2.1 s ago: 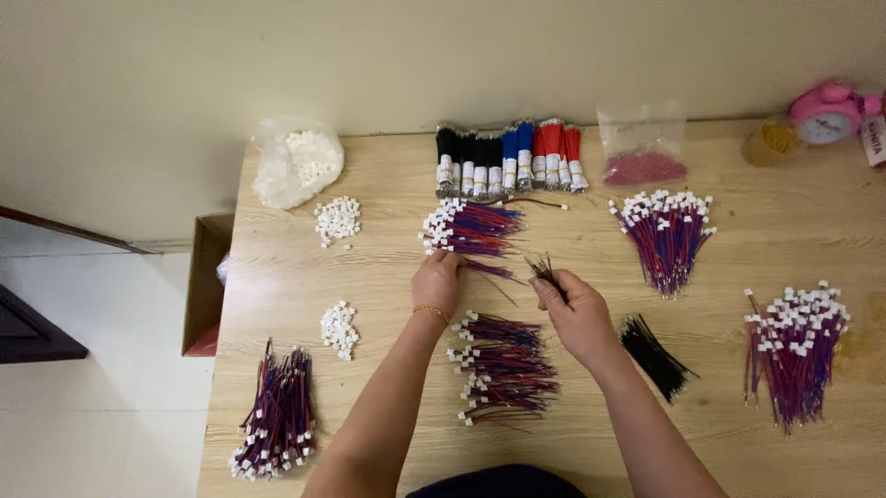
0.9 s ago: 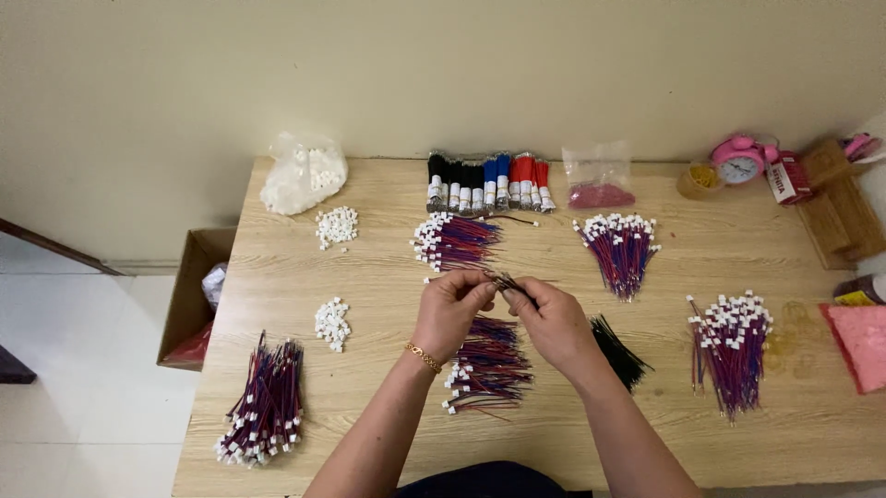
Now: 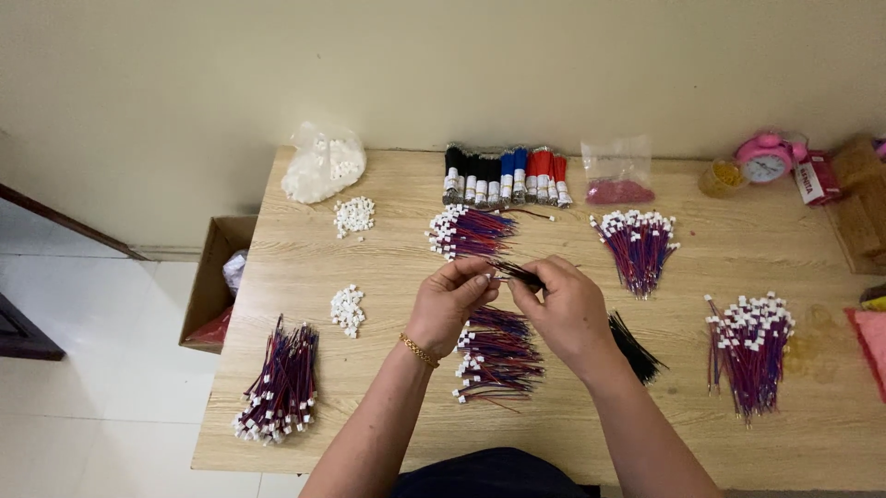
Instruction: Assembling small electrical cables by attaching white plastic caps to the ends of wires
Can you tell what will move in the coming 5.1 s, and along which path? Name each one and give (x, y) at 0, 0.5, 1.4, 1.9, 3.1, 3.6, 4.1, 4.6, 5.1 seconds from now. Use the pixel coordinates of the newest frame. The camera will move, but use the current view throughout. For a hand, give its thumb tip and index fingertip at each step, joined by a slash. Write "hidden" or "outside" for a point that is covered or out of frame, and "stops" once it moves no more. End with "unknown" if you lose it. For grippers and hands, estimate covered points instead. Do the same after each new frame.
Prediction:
bunch of black wires: (523, 275) (525, 277) (572, 248) (533, 260) (532, 276) (534, 275) (532, 270) (522, 273) (571, 248)
red-blue cable with white cap: hidden hidden (467, 267) (476, 269) (504, 275) (506, 274) (509, 271) (508, 272) (497, 285)
left hand: (486, 278)/(486, 263) (488, 277)/(490, 264) (456, 293)/(458, 286) (454, 275)/(452, 268) (492, 275)/(500, 265) (493, 276)/(500, 268) (496, 275)/(502, 266) (496, 281)/(500, 275) (473, 298)/(475, 289)
right hand: (511, 283)/(520, 277) (508, 286)/(517, 279) (562, 254)/(556, 265) (529, 264)/(525, 269) (518, 279)/(522, 275) (520, 275)/(522, 271) (516, 277)/(521, 276) (510, 276)/(516, 277) (565, 250)/(555, 260)

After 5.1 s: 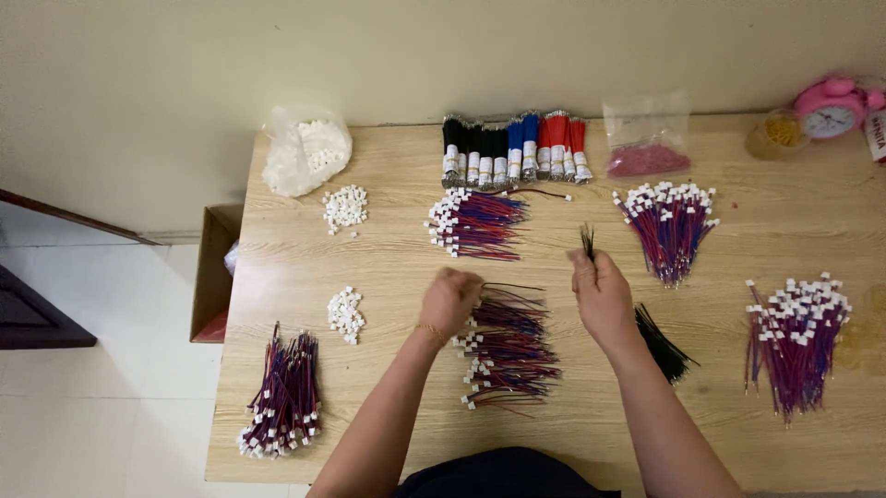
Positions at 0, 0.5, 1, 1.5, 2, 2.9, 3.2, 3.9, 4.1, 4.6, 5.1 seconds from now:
bunch of black wires: (588, 248) (545, 263) (543, 271) (546, 287) (550, 295) (546, 294) (550, 286) (527, 289) (561, 269) (544, 264) (537, 266)
red-blue cable with white cap: hidden (481, 260) (485, 269) (506, 303) (507, 310) (512, 305) (515, 303) (508, 299) (508, 297) (508, 286) hidden
left hand: (480, 294)/(482, 283) (456, 258)/(453, 255) (463, 258)/(465, 254) (499, 287)/(503, 271) (493, 290)/(501, 273) (498, 284)/(505, 271) (502, 288)/(510, 274) (496, 292)/(503, 283) (494, 309)/(496, 301) (454, 253)/(459, 251) (468, 268)/(470, 266)
right hand: (581, 252)/(570, 261) (540, 273)/(536, 271) (542, 282)/(537, 282) (526, 306)/(529, 299) (524, 305)/(530, 302) (527, 303)/(532, 296) (528, 299)/(535, 296) (513, 292)/(522, 288) (556, 272)/(550, 276) (541, 274)/(538, 282) (536, 275)/(528, 285)

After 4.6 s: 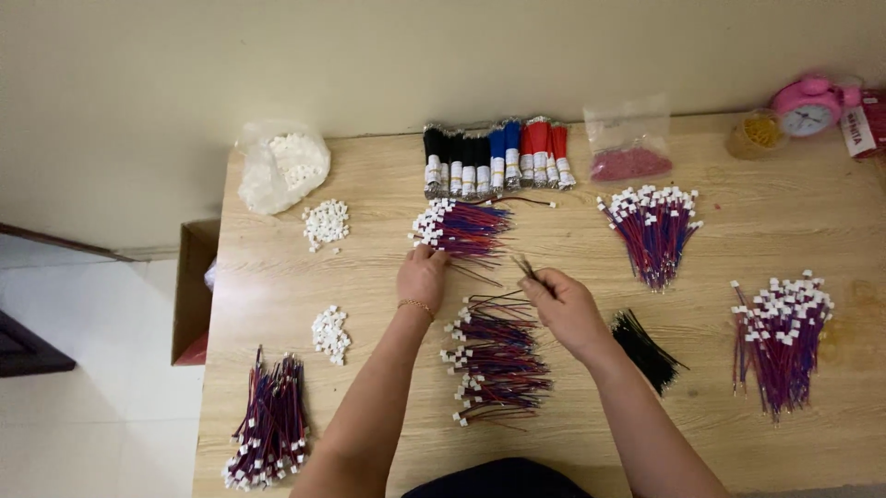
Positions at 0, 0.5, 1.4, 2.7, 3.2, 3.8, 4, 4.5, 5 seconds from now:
bunch of black wires: (532, 274) (525, 278) (533, 313) (536, 306) (537, 304) (524, 308) (547, 290) (554, 287) (531, 276)
red-blue cable with white cap: (472, 273) (470, 273) (516, 314) (504, 322) (507, 317) (507, 323) (507, 311) (496, 302) hidden
left hand: (440, 262)/(446, 260) (455, 279)/(457, 276) (490, 307)/(496, 294) (493, 311)/(494, 287) (496, 306)/(496, 286) (499, 311)/(496, 294) (491, 319)/(484, 302) (439, 262)/(438, 254) (443, 260)/(443, 253)
right hand: (528, 284)/(526, 293) (524, 288)/(516, 297) (522, 321)/(519, 319) (525, 315)/(531, 305) (521, 315)/(528, 305) (511, 319)/(519, 311) (545, 308)/(533, 301) (555, 291)/(549, 297) (535, 285)/(530, 289)

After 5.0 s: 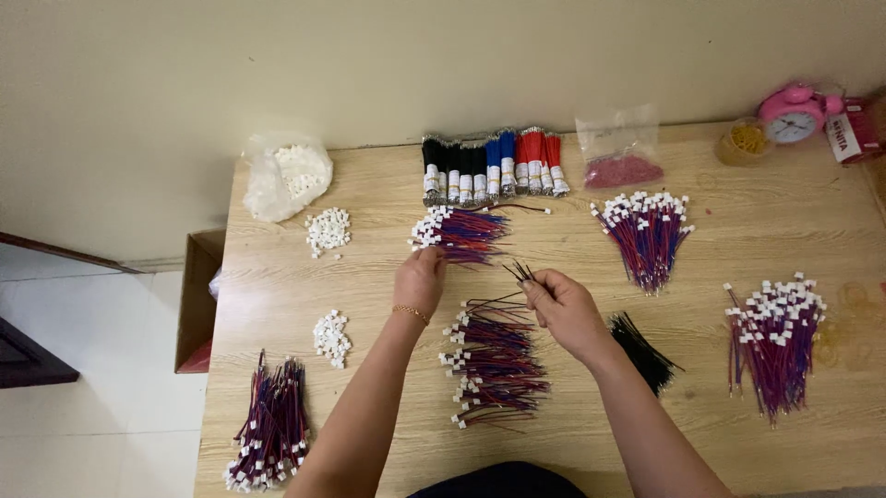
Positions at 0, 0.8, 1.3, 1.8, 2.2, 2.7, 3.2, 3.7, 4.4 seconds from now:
bunch of black wires: (526, 277) (535, 302) (534, 318) (535, 316) (525, 303) (532, 288) (538, 276) (531, 286) (527, 317)
red-blue cable with white cap: (467, 259) (515, 304) (505, 329) (506, 326) (504, 317) (500, 307) (492, 302) hidden hidden
red-blue cable with white cap: hidden hidden hidden hidden hidden hidden (460, 264) (480, 271) (489, 306)
left hand: (443, 264)/(442, 258) (497, 302)/(500, 295) (492, 313)/(500, 300) (493, 311)/(501, 300) (495, 308)/(502, 298) (483, 311)/(487, 302) (434, 268)/(431, 262) (458, 286)/(453, 275) (475, 302)/(477, 298)
right hand: (530, 285)/(526, 289) (518, 314)/(518, 312) (523, 324)/(528, 317) (516, 331)/(524, 322) (509, 316)/(519, 314) (523, 296)/(523, 310) (542, 281)/(537, 288) (520, 291)/(517, 288) (508, 327)/(507, 314)

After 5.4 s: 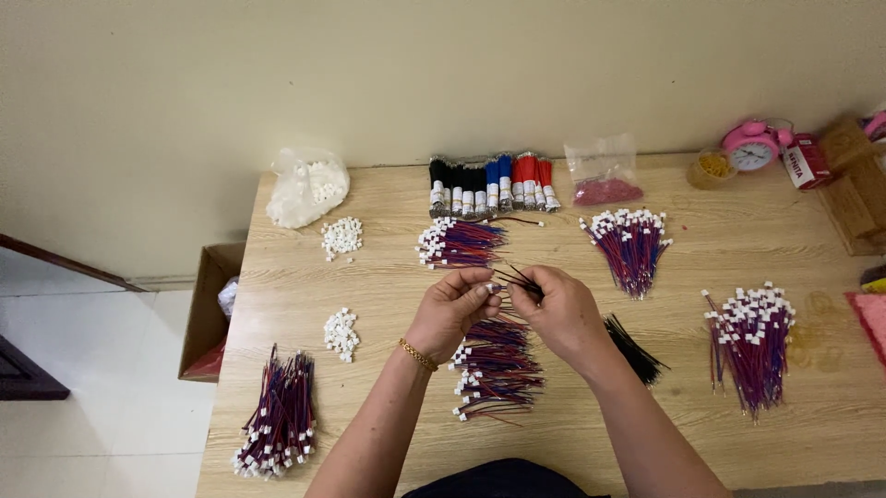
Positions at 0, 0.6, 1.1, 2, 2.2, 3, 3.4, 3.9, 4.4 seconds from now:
bunch of black wires: (526, 284) (523, 280) (519, 282) (522, 280) (547, 259) (507, 272) (514, 281) stops
red-blue cable with white cap: hidden hidden hidden hidden hidden (477, 265) (491, 276) (492, 281) (492, 285)
left hand: (486, 289)/(489, 275) (487, 287)/(491, 272) (497, 289)/(499, 275) (484, 303)/(486, 294) (461, 297)/(467, 296) (465, 270)/(469, 264) (478, 276)/(484, 274) (477, 282)/(486, 277) (480, 278)/(492, 274)
right hand: (510, 291)/(514, 289) (509, 288)/(517, 284) (507, 291)/(516, 286) (520, 294)/(513, 304) (543, 266)/(534, 272) (508, 279)/(502, 279) (510, 288)/(509, 282) stops

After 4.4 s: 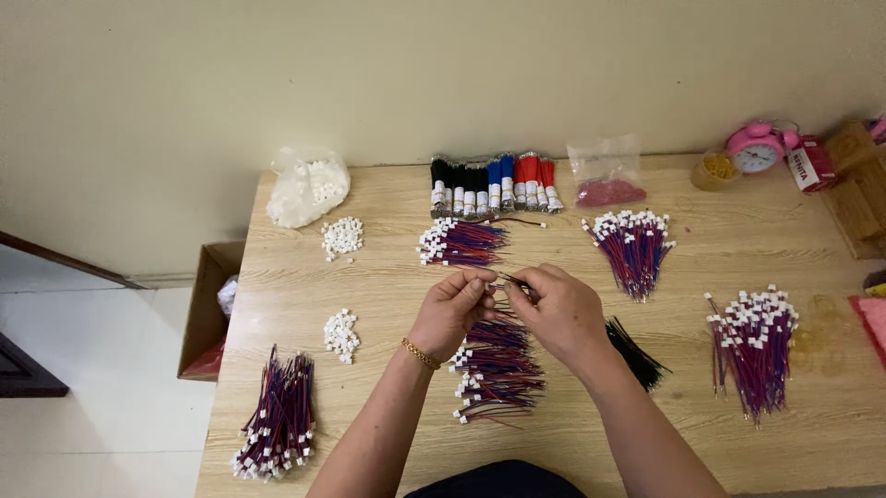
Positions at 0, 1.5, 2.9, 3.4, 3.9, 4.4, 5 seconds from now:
red-blue cable with white cap: hidden hidden (470, 266) (487, 279) (495, 291) stops
left hand: (482, 280)/(495, 276) (493, 293)/(501, 291) (459, 277)/(451, 274) (480, 282)/(483, 275) (482, 289)/(489, 286) stops

